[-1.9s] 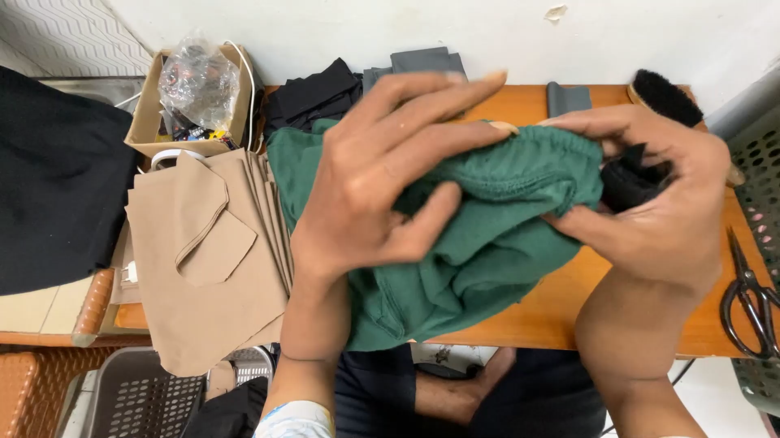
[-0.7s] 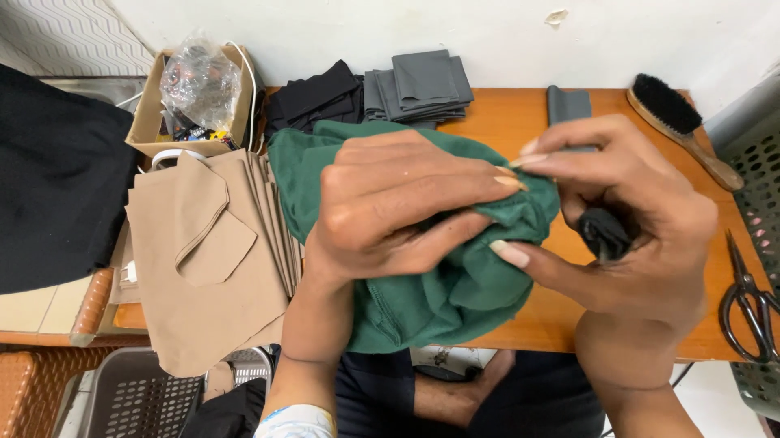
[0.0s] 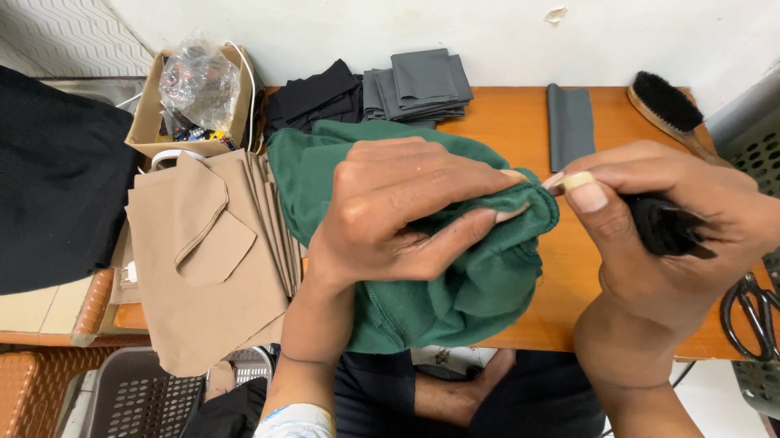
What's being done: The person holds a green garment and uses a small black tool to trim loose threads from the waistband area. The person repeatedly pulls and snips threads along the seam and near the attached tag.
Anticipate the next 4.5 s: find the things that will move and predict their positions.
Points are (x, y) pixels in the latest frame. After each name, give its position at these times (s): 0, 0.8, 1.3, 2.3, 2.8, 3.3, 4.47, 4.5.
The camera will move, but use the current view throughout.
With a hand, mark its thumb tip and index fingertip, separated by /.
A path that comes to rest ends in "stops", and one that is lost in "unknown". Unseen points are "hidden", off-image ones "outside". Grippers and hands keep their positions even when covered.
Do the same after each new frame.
green garment: (433, 255) (432, 252) (435, 240) (420, 243) (426, 242) (433, 238) (424, 254) (424, 254)
small black thread snips: (667, 227) (574, 207) (664, 172) (738, 137) (603, 212) (615, 190) (613, 222) (614, 222)
left hand: (497, 207)/(510, 181) (482, 135)/(473, 110) (446, 140)/(478, 108) (464, 140)/(439, 171) (452, 169)/(435, 157) (461, 164)/(443, 139) (480, 216)/(462, 221) (481, 216)/(453, 227)
right hand: (579, 174)/(576, 181) (502, 239)/(512, 134) (584, 184)/(569, 138) (658, 71)/(659, 105) (525, 271)/(497, 155) (529, 214)/(540, 161) (517, 247)/(522, 156) (514, 250)/(521, 149)

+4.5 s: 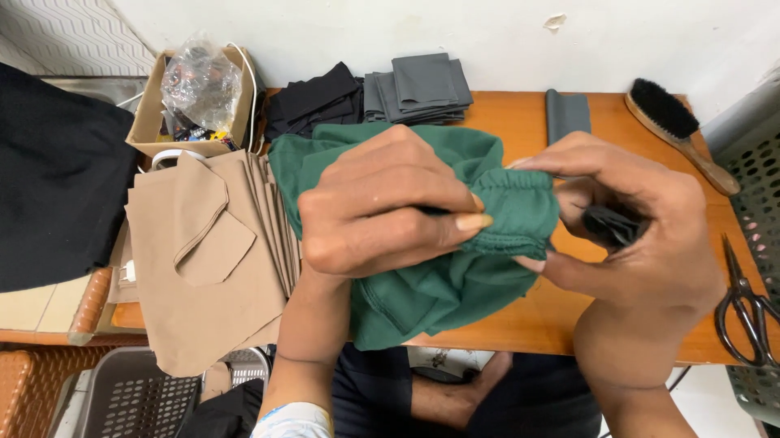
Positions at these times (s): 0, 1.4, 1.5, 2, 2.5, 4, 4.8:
green garment: (427, 255) (423, 250) (422, 247) (420, 248) (427, 248) (435, 238) (427, 240)
small black thread snips: (613, 226) (611, 260) (619, 255) (651, 249) (644, 257) (641, 233) (621, 202)
left hand: (484, 218)/(456, 229) (507, 239)/(485, 247) (503, 245)/(485, 252) (500, 250)/(471, 261) (492, 252)/(489, 263) (490, 238)/(507, 212) (517, 272)/(518, 155)
right hand: (515, 253)/(522, 154) (526, 218)/(534, 214) (532, 221)/(538, 219) (560, 238)/(558, 236) (530, 253)/(542, 241) (536, 241)/(544, 237) (527, 198)/(549, 199)

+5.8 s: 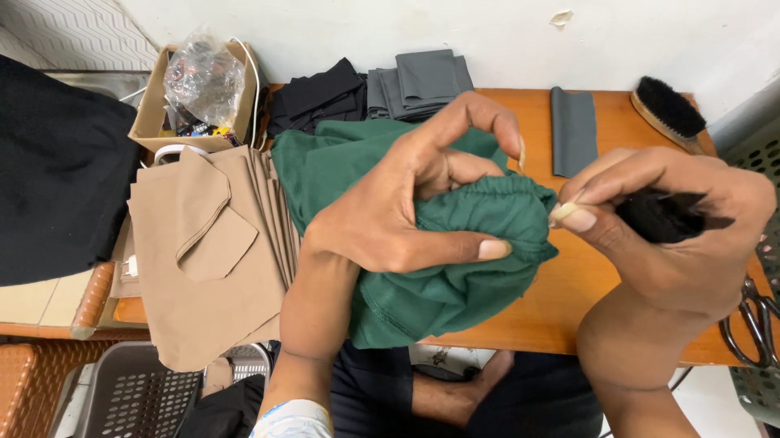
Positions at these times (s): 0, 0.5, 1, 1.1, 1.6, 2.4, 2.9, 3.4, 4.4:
small black thread snips: (667, 215) (660, 213) (613, 240) (613, 238) (606, 238) (611, 238) (615, 230) (653, 232) (587, 227)
left hand: (506, 246)/(509, 156) (517, 240)/(499, 149) (522, 235)/(493, 154) (520, 233)/(495, 155) (523, 236)/(497, 162) (523, 236)/(503, 167) (522, 233)/(508, 164) (511, 227)/(506, 159) (515, 237)/(500, 165)
right hand: (565, 207)/(580, 205) (680, 225)/(594, 177) (586, 236)/(560, 204) (581, 234)/(558, 201) (572, 233)/(558, 207) (574, 229)/(564, 211) (533, 240)/(537, 187) (567, 184)/(584, 202) (519, 248)/(526, 155)

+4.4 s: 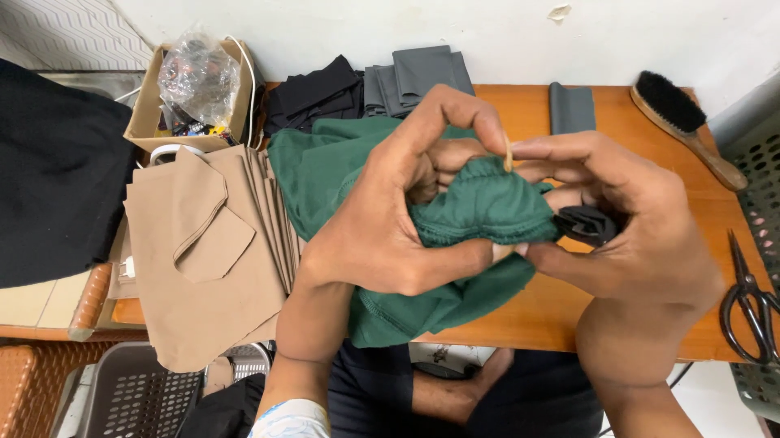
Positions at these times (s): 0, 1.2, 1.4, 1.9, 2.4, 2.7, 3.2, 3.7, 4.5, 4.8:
small black thread snips: (586, 224) (595, 242) (595, 243) (586, 243) (571, 253) (568, 253) (561, 249) (559, 247) (628, 196) (583, 204)
left hand: (512, 236)/(497, 162) (515, 271)/(498, 174) (516, 271)/(496, 174) (517, 270)/(495, 175) (511, 275)/(495, 184) (513, 275)/(498, 183) (518, 267)/(500, 183) (515, 265)/(492, 177) (492, 224)/(489, 171) (478, 218)/(483, 171)
right hand: (518, 246)/(524, 151) (558, 253)/(559, 217) (556, 255)/(559, 223) (563, 250)/(572, 222) (555, 261)/(562, 240) (558, 263)/(566, 242) (558, 265)/(564, 240) (553, 263)/(553, 241) (592, 217)/(568, 167) (529, 217)/(504, 159)

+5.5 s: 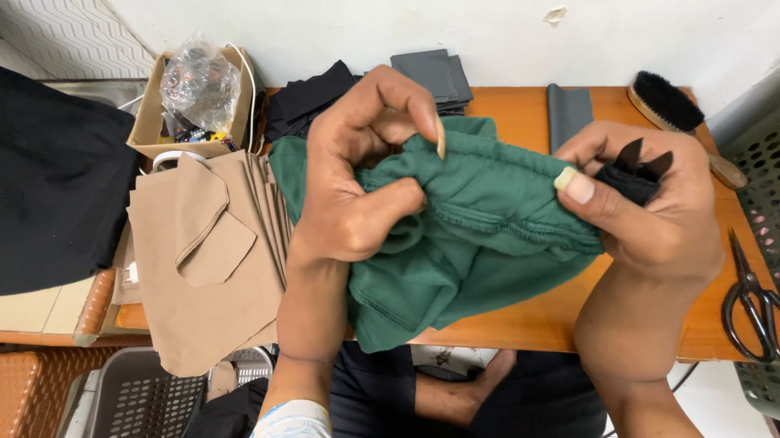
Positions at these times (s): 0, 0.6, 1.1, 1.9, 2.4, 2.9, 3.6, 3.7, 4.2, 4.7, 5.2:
green garment: (439, 234) (439, 232) (429, 224) (434, 222) (427, 222) (426, 223) stops
small black thread snips: (631, 178) (616, 180) (600, 200) (621, 218) (594, 217) (593, 216) (591, 209) (591, 207) (589, 206) (600, 212) (581, 220)
left hand: (413, 173)/(426, 139) (459, 241)/(498, 159) (535, 258)/(460, 219) (526, 239)/(452, 198) (513, 231)/(444, 190) (508, 220)/(442, 190) (503, 214)/(441, 191) (506, 216)/(438, 189) (506, 220)/(432, 191) (505, 228)/(429, 186) (503, 226)/(434, 188)
right hand: (569, 175)/(554, 180) (544, 170)/(536, 179) (533, 182)/(539, 184) (591, 230)/(573, 190) (554, 225)/(551, 191) (551, 216)/(554, 194) (557, 197)/(564, 183) (559, 192)/(563, 183) (559, 200)/(560, 181) (556, 220)/(545, 177) (549, 225)/(549, 187)

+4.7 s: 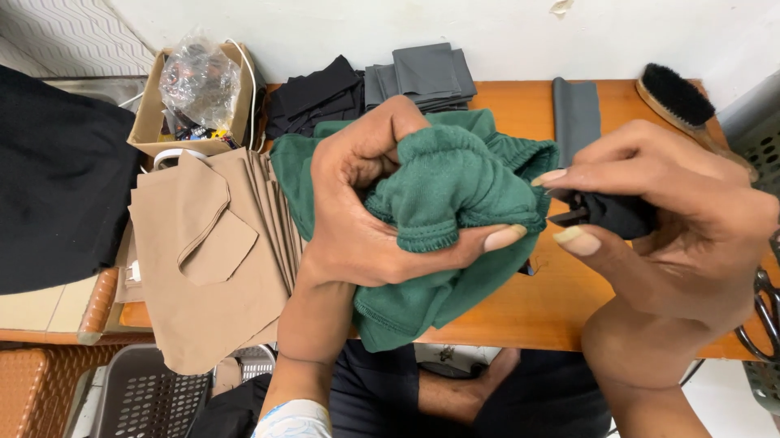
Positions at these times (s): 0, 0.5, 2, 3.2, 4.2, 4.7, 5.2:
small black thread snips: (609, 213) (588, 221) (588, 222) (594, 219) (587, 226) stops
left hand: (511, 231)/(431, 188) (509, 230)/(437, 190) (515, 241)/(438, 197) (515, 244)/(441, 205) (513, 247)/(441, 206) (516, 235)/(443, 201) (526, 239)/(465, 195)
right hand: (563, 222)/(551, 177) (555, 226)/(555, 186) (557, 229)/(559, 196) (568, 231)/(559, 191) (560, 236)/(559, 204) (560, 234)/(554, 198) (565, 236)/(554, 196)

